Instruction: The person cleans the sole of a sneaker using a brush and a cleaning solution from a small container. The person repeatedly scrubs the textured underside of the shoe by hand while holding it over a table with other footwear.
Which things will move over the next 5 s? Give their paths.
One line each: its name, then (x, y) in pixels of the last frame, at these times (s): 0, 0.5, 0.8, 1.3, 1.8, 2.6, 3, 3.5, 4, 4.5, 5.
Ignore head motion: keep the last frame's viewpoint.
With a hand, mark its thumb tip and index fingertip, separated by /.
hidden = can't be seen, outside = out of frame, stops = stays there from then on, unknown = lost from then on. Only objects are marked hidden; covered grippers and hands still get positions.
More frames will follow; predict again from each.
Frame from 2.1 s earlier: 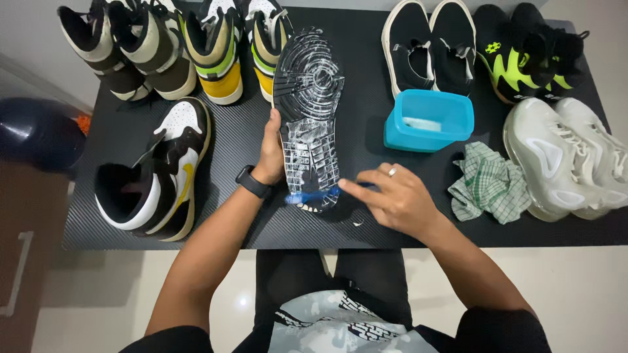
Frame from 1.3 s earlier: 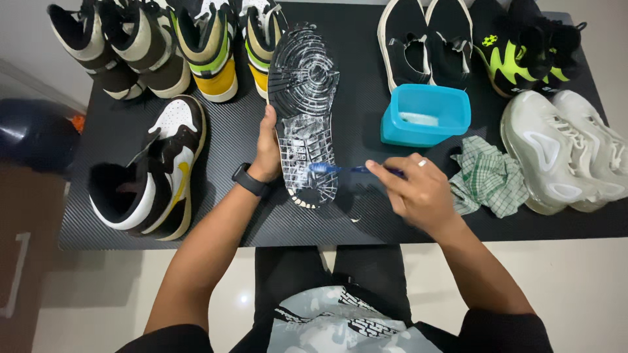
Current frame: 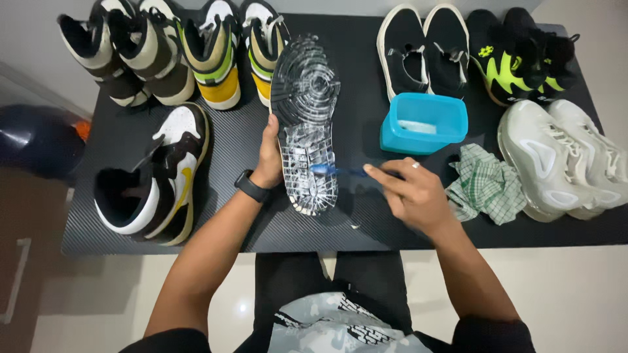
blue toothbrush: (357, 173) (334, 141) (328, 131) (322, 125) (328, 116) (342, 129) (361, 125) (373, 122) (374, 106) (366, 92) (338, 105)
left hand: (264, 111)/(297, 104) (263, 116)/(295, 103) (263, 113)/(296, 105) (270, 116)/(301, 107) (270, 118)/(296, 108) (268, 114)/(299, 101) (266, 117)/(294, 104) (267, 118)/(299, 106) (273, 123)/(301, 112) (279, 127)/(309, 124) (278, 126)/(311, 125)
right hand: (386, 180)/(367, 175) (366, 153)/(348, 144) (362, 144)/(342, 137) (356, 132)/(335, 126) (360, 128)/(340, 119) (373, 144)/(354, 134) (390, 145)/(373, 131) (400, 143)/(385, 131) (395, 127)/(383, 113) (389, 121)/(372, 101) (369, 126)/(347, 111)

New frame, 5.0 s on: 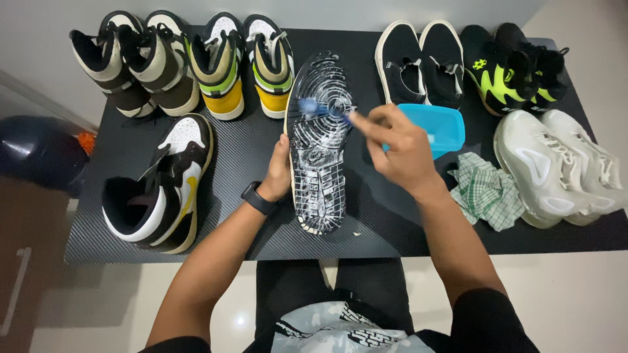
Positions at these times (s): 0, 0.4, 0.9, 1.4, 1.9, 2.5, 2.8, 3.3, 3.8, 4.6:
blue toothbrush: (342, 115) (341, 107) (351, 89) (350, 79) (359, 84) (371, 89) (371, 105) (379, 85) (344, 95) (367, 103)
left hand: (284, 136)/(315, 134) (285, 136)/(318, 135) (286, 134)/(317, 137) (283, 135)/(314, 135) (282, 135)/(313, 131) (273, 134)/(304, 122) (272, 133)/(305, 121) (276, 135)/(307, 124) (277, 135)/(310, 124) (272, 130)/(302, 119)
right hand: (372, 135)/(351, 121) (372, 124)/(349, 112) (381, 112)/(359, 96) (375, 102)/(358, 87) (382, 104)/(367, 88) (393, 109)/(377, 97) (391, 123)/(377, 109) (399, 106)/(387, 90) (370, 106)/(353, 97) (397, 124)/(377, 107)

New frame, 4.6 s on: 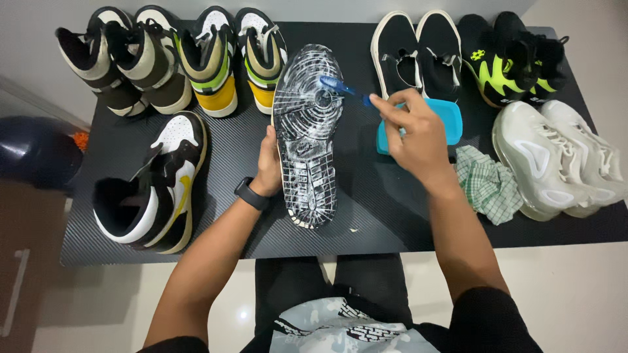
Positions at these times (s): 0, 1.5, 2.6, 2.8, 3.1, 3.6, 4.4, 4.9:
blue toothbrush: (362, 98) (329, 169) (364, 207) (372, 201) (372, 197) (363, 180) (337, 164) (340, 142)
left hand: (267, 127)/(297, 116) (263, 118)/(292, 109) (264, 123)/(292, 110) (265, 122)/(293, 110) (264, 122)/(293, 111) (268, 125)/(298, 116) (272, 130)/(302, 119) (276, 130)/(313, 124)
right hand: (393, 119)/(372, 102) (362, 175)/(337, 170) (388, 219)/(370, 210) (397, 215)/(379, 207) (399, 211)/(381, 203) (390, 193)/(372, 183) (370, 175)/(349, 167) (369, 153)/(349, 146)

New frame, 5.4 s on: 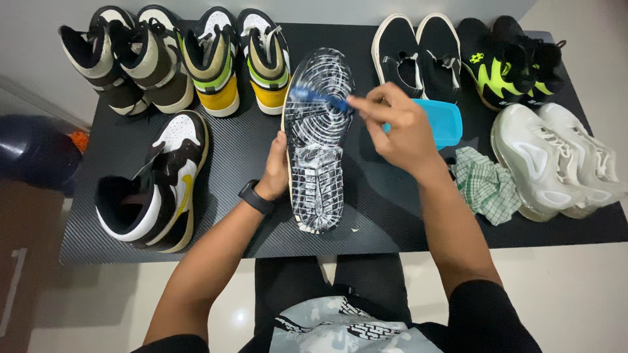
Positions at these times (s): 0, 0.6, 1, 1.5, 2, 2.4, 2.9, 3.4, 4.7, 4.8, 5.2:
blue toothbrush: (341, 104) (354, 74) (363, 79) (379, 85) (373, 114) (369, 125) (365, 108) (369, 109) (340, 96) (340, 98) (370, 79)
left hand: (282, 133)/(312, 130) (281, 137)/(309, 129) (275, 131)/(308, 124) (274, 130)/(305, 117) (272, 131)/(303, 116) (275, 131)/(307, 118) (278, 133)/(307, 120) stops
right hand: (368, 116)/(348, 106) (374, 94)/(362, 76) (385, 98)/(372, 84) (399, 105)/(387, 92) (393, 130)/(380, 117) (393, 141)/(378, 128) (387, 124)/(375, 112) (394, 128)/(376, 115) (368, 106)/(349, 102) (367, 106)/(350, 101) (388, 102)/(375, 88)

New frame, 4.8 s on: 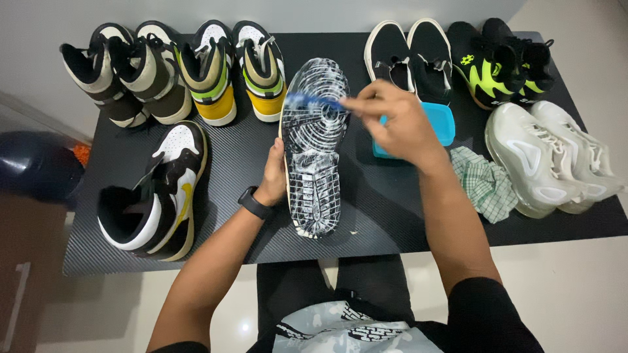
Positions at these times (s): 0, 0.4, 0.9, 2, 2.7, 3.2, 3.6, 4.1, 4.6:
blue toothbrush: (334, 104) (362, 85) (357, 114) (354, 114) (331, 112) (323, 144) (336, 128) (344, 137) (359, 137)
left hand: (279, 141)/(308, 134) (276, 140)/(306, 129) (271, 137)/(302, 126) (274, 138)/(303, 127) (274, 139)/(307, 129) (268, 132)/(301, 129) (270, 133)/(303, 126) (269, 132)/(299, 122) (271, 136)/(299, 122)
right hand: (360, 111)/(343, 106) (381, 106)/(368, 93) (384, 133)/(367, 120) (379, 133)/(360, 118) (362, 132)/(340, 121) (352, 151)/(330, 147) (368, 143)/(346, 135) (370, 149)/(351, 141) (383, 147)/(365, 139)

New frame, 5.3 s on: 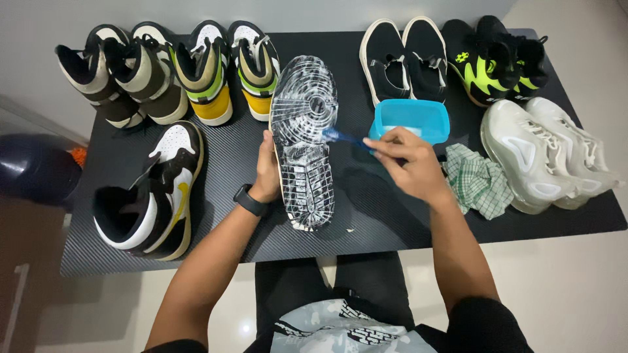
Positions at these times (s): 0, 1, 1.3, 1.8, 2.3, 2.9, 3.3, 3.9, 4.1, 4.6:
blue toothbrush: (362, 144) (337, 149) (324, 154) (320, 156) (340, 148) (361, 156) (362, 176) (354, 169) (355, 195) (360, 213)
right hand: (377, 153)/(364, 145) (365, 160)/(345, 151) (354, 161)/(332, 156) (348, 156)/(327, 155) (366, 157)/(346, 150) (386, 166)/(366, 161) (390, 182)/(369, 177) (385, 175)/(359, 169) (384, 200)/(362, 198) (390, 215)/(368, 214)

